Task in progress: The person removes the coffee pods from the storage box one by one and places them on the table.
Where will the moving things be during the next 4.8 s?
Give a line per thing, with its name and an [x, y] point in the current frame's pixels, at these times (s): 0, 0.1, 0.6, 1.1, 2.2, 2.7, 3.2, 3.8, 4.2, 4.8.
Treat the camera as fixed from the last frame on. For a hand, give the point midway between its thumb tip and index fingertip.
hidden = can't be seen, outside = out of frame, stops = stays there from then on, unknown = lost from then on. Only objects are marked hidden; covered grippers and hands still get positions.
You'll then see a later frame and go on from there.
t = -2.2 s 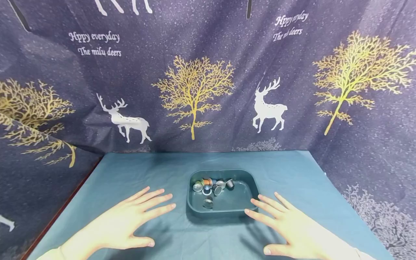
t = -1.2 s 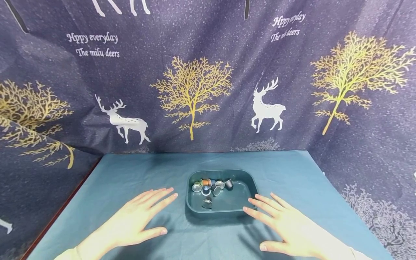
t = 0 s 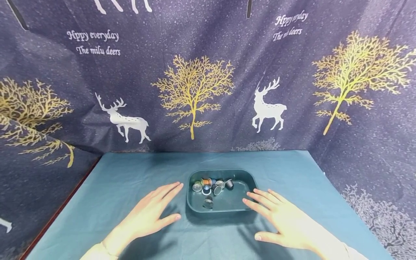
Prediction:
dark teal plastic storage box: [222, 194] [222, 194] [222, 194] [222, 194] [222, 194] [222, 194] [223, 193] [219, 195] [213, 198] [201, 199]
left hand: [181, 201] [182, 200] [188, 193] [186, 191] [188, 194] [189, 193] [188, 193] [183, 197] [177, 200] [165, 202]
right hand: [248, 219] [248, 218] [246, 213] [245, 208] [242, 200] [242, 200] [243, 200] [241, 198] [237, 195] [231, 192]

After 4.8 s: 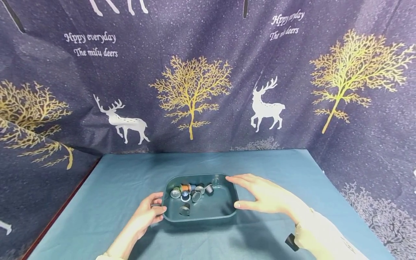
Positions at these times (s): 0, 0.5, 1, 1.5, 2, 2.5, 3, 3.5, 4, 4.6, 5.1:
dark teal plastic storage box: [200, 199] [196, 201] [194, 203] [190, 204] [189, 205] [186, 206] stops
dark coffee pod with silver lid: [209, 189] [209, 189] [209, 189] [209, 189] [209, 189] [209, 189] [209, 189] [192, 198] stops
left hand: [164, 202] [160, 204] [157, 206] [153, 207] [152, 207] [148, 208] stops
right hand: [230, 192] [221, 188] [208, 184] [200, 182] [196, 184] [194, 188] [195, 191] [196, 194] [193, 198] [195, 197] [197, 194]

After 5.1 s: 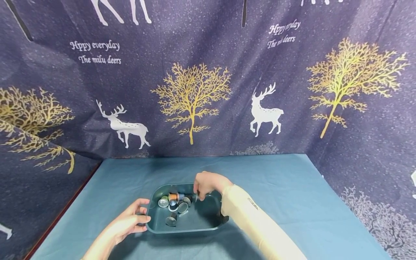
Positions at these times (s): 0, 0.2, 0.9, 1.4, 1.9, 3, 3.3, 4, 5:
dark coffee pod with silver lid: [197, 196] [196, 193] [201, 184] [208, 182] [217, 177] [234, 186] [234, 190] [234, 194] [233, 195]
right hand: [197, 198] [197, 196] [201, 187] [208, 185] [217, 181] [233, 190] [234, 193] [233, 198] [231, 185]

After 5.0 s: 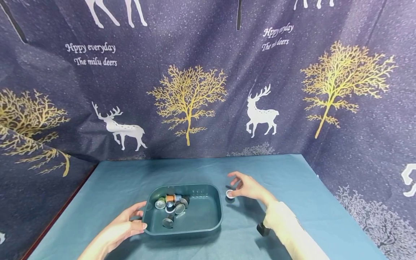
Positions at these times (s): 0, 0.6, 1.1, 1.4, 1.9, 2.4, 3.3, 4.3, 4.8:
right hand: [227, 186] [219, 176] [208, 174] [198, 179] [186, 190] [185, 197] [182, 205] [183, 207] [179, 201]

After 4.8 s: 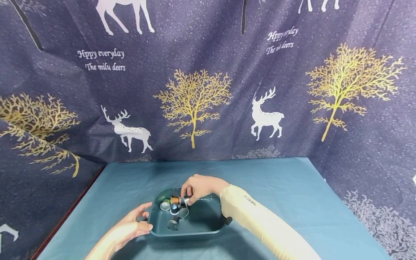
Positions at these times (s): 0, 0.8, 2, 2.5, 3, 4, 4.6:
dark coffee pod with silver lid: [187, 201] [196, 191] [220, 183] [231, 184] [240, 187] [246, 196] [247, 197]
right hand: [184, 203] [195, 193] [219, 184] [230, 185] [240, 189] [246, 199] [247, 200]

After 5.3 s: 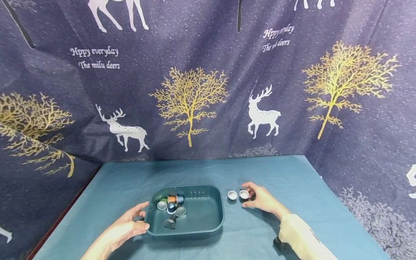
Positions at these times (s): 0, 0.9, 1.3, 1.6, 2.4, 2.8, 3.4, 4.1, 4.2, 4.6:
right hand: [241, 197] [241, 196] [241, 196] [242, 194] [237, 180] [228, 176] [208, 177] [194, 182] [193, 183] [186, 187]

